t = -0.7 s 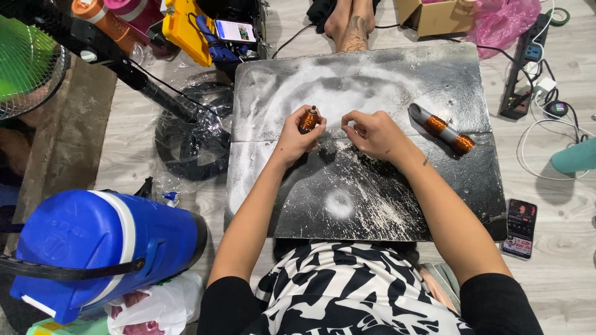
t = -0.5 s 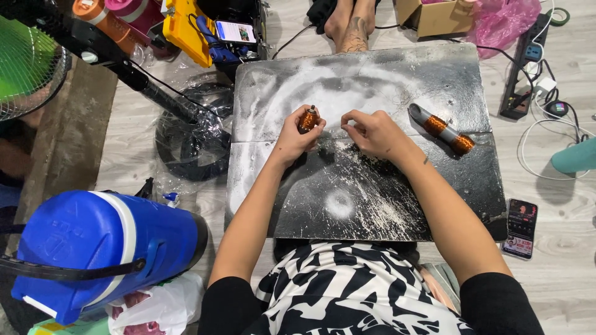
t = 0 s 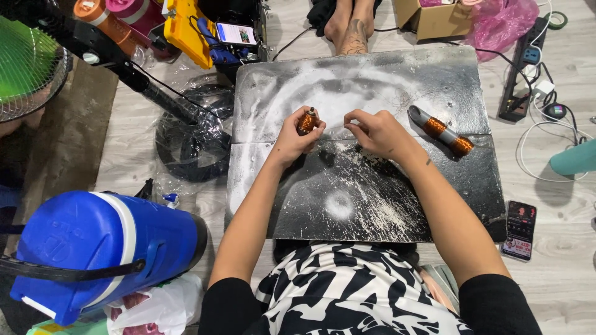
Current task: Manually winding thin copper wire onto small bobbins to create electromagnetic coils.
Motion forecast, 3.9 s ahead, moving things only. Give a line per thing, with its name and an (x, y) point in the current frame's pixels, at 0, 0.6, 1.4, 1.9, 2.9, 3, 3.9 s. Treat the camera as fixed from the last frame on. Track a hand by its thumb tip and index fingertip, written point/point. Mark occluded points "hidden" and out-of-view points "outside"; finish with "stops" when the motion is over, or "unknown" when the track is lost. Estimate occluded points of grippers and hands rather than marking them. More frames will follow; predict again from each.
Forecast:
small gray bobbin with one copper coil: (307, 121) (303, 119) (302, 118) (302, 117) (304, 120) (302, 122) (329, 144)
left hand: (322, 129)/(317, 119) (317, 123)/(314, 115) (319, 123)/(313, 114) (317, 123)/(311, 110) (319, 126)/(312, 117) (314, 127)/(311, 118) (330, 155)/(323, 138)
right hand: (351, 124)/(345, 124) (356, 120)/(349, 118) (358, 118)/(352, 117) (361, 116)/(359, 111) (338, 122)/(340, 126) stops

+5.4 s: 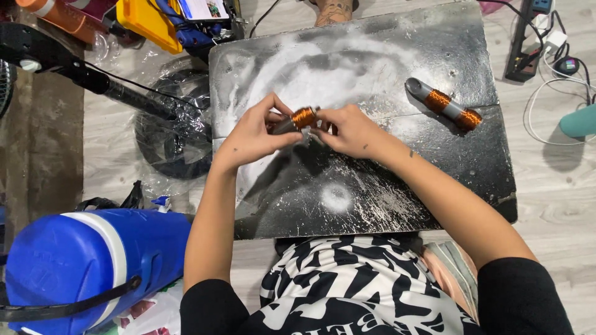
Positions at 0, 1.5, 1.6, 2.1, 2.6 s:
small gray bobbin with one copper coil: (301, 119) (311, 158) (313, 154) (305, 135) (307, 117)
left hand: (298, 140)/(290, 117) (304, 174)/(302, 152) (306, 169)/(302, 149) (300, 153)/(295, 131) (307, 134)/(295, 111)
right hand: (317, 129)/(312, 126) (316, 118)/(312, 116) (314, 116)/(308, 114) (320, 136)/(310, 127) (323, 139)/(326, 140)

